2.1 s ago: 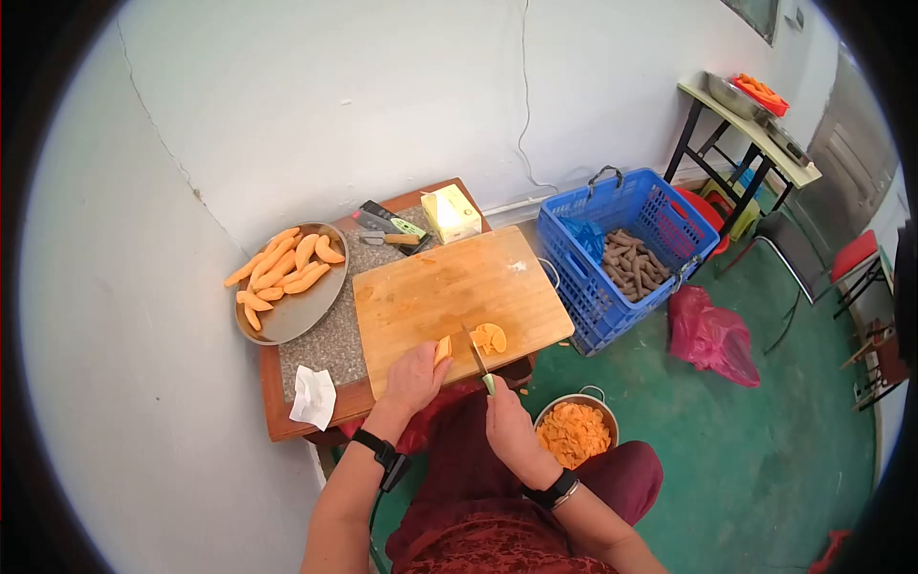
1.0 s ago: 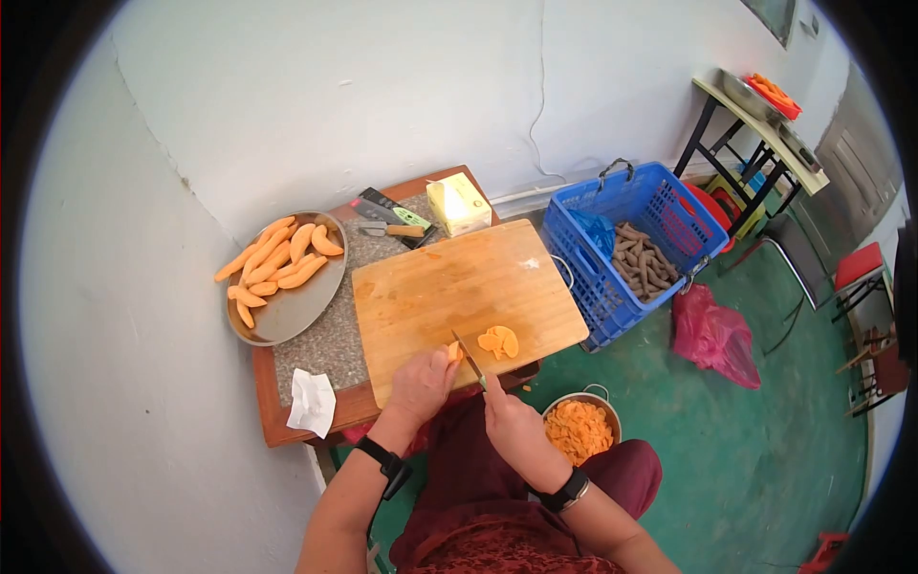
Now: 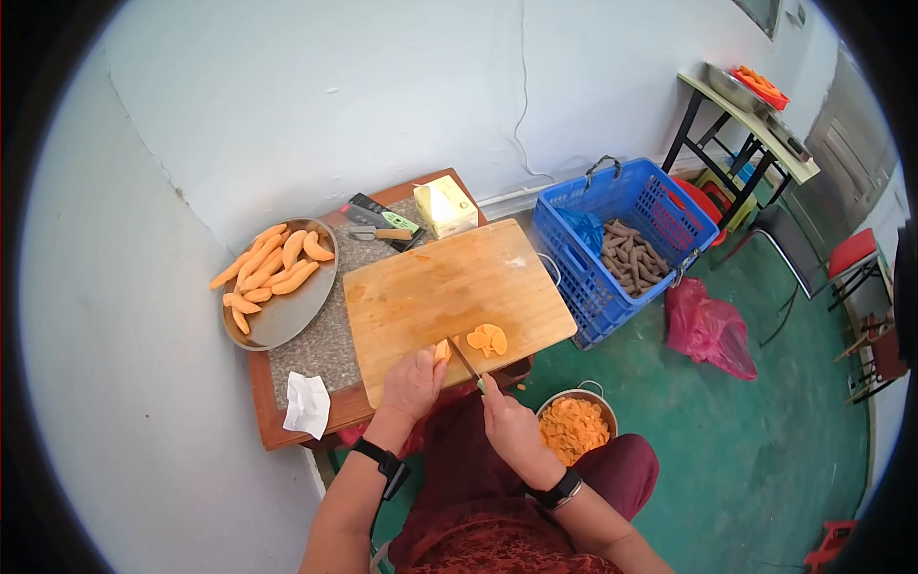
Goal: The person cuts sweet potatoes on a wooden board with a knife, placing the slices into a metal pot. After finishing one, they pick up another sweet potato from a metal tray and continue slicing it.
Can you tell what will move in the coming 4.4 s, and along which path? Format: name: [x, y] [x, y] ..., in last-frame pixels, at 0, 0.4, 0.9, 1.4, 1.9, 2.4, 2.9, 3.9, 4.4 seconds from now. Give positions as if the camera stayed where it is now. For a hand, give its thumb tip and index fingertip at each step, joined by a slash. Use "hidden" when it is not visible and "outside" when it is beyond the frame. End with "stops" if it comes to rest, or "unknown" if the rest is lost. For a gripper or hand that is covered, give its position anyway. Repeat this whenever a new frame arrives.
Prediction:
right hand: [486, 403]/[490, 378] [482, 405]/[486, 377] [477, 401]/[479, 376] [481, 395]/[484, 371] [479, 401]/[483, 373] [479, 404]/[481, 379] [471, 396]/[472, 373] [476, 386]/[479, 368] [484, 399]/[489, 374]

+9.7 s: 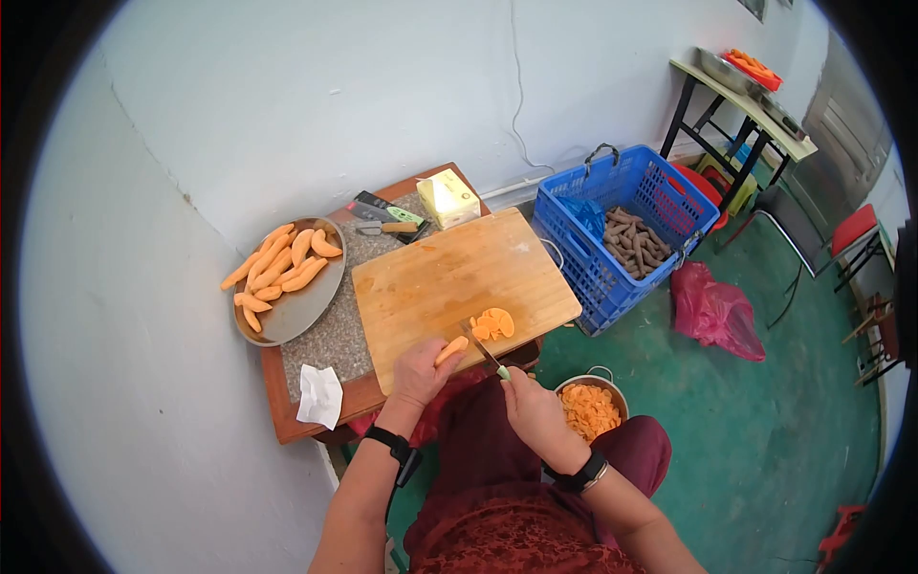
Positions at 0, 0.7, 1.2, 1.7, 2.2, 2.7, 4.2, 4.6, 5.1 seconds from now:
knife with green handle: [488, 354] [490, 364] [488, 366] [476, 350] stops
right hand: [507, 384]/[512, 376] [505, 393]/[512, 382] [504, 397]/[510, 389] [489, 374]/[498, 380] [491, 374]/[504, 380] [491, 380]/[503, 384] [486, 377]/[499, 382] stops

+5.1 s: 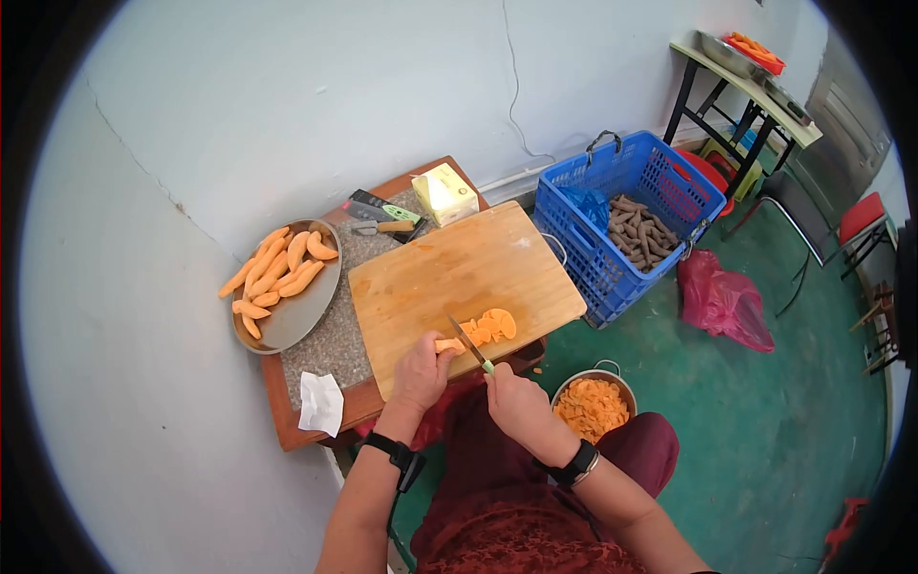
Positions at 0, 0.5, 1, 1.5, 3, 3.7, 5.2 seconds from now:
right hand: [487, 379]/[501, 384] [488, 387]/[502, 392] [475, 375]/[488, 378] [484, 372]/[497, 378] [486, 372]/[499, 377] [498, 373]/[511, 378] [471, 369]/[484, 372]

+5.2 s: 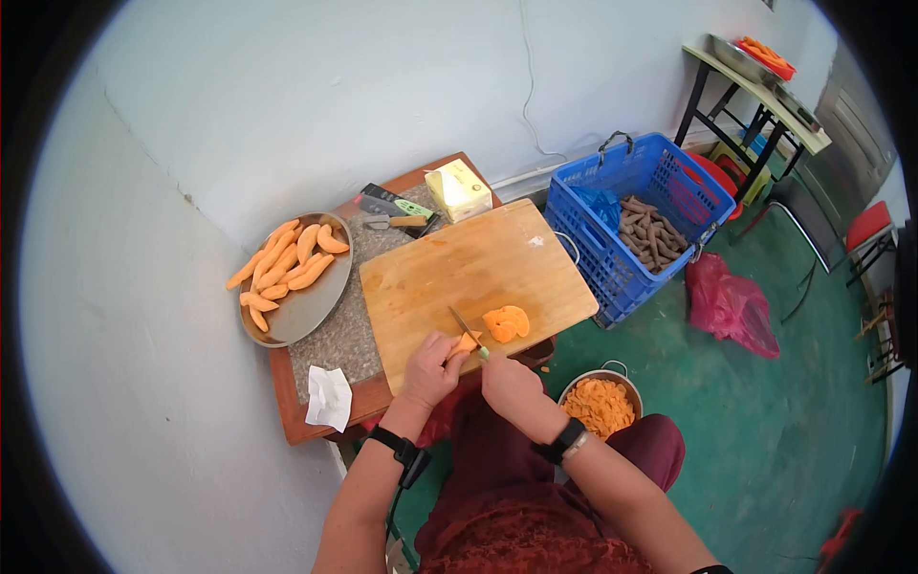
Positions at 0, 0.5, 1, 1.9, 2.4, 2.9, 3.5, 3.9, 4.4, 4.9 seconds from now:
knife with green handle: [472, 334] [485, 344] [483, 349] [467, 331] [491, 322] [485, 340] [486, 361] [488, 366] [469, 338] [480, 356]
right hand: [483, 366]/[496, 370] [495, 372]/[509, 379] [494, 380]/[508, 387] [478, 364]/[491, 373] [501, 348]/[514, 357] [500, 367]/[513, 372] [498, 382]/[512, 387] [501, 393]/[514, 400] [487, 368]/[497, 371] [491, 384]/[504, 393]

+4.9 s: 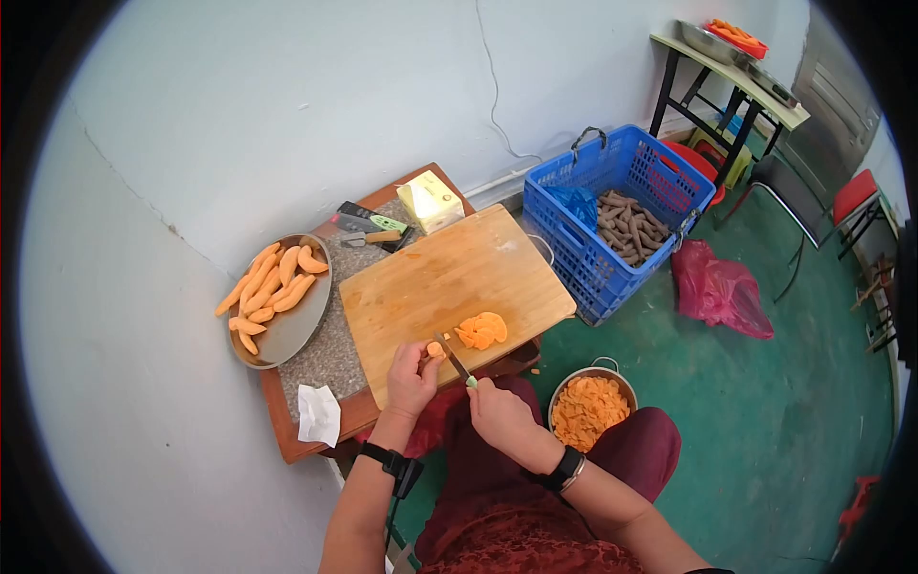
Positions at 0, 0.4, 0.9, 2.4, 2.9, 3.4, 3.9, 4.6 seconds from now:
knife with green handle: [458, 364] [447, 355] [457, 354] [456, 359] [451, 363] [447, 361] [467, 330] [468, 360]
right hand: [470, 391]/[485, 399] [459, 381]/[472, 388] [469, 384]/[484, 390] [468, 387]/[483, 394] [466, 393]/[482, 399] [464, 386]/[469, 383] [484, 350]/[491, 361] [487, 387]/[489, 376]

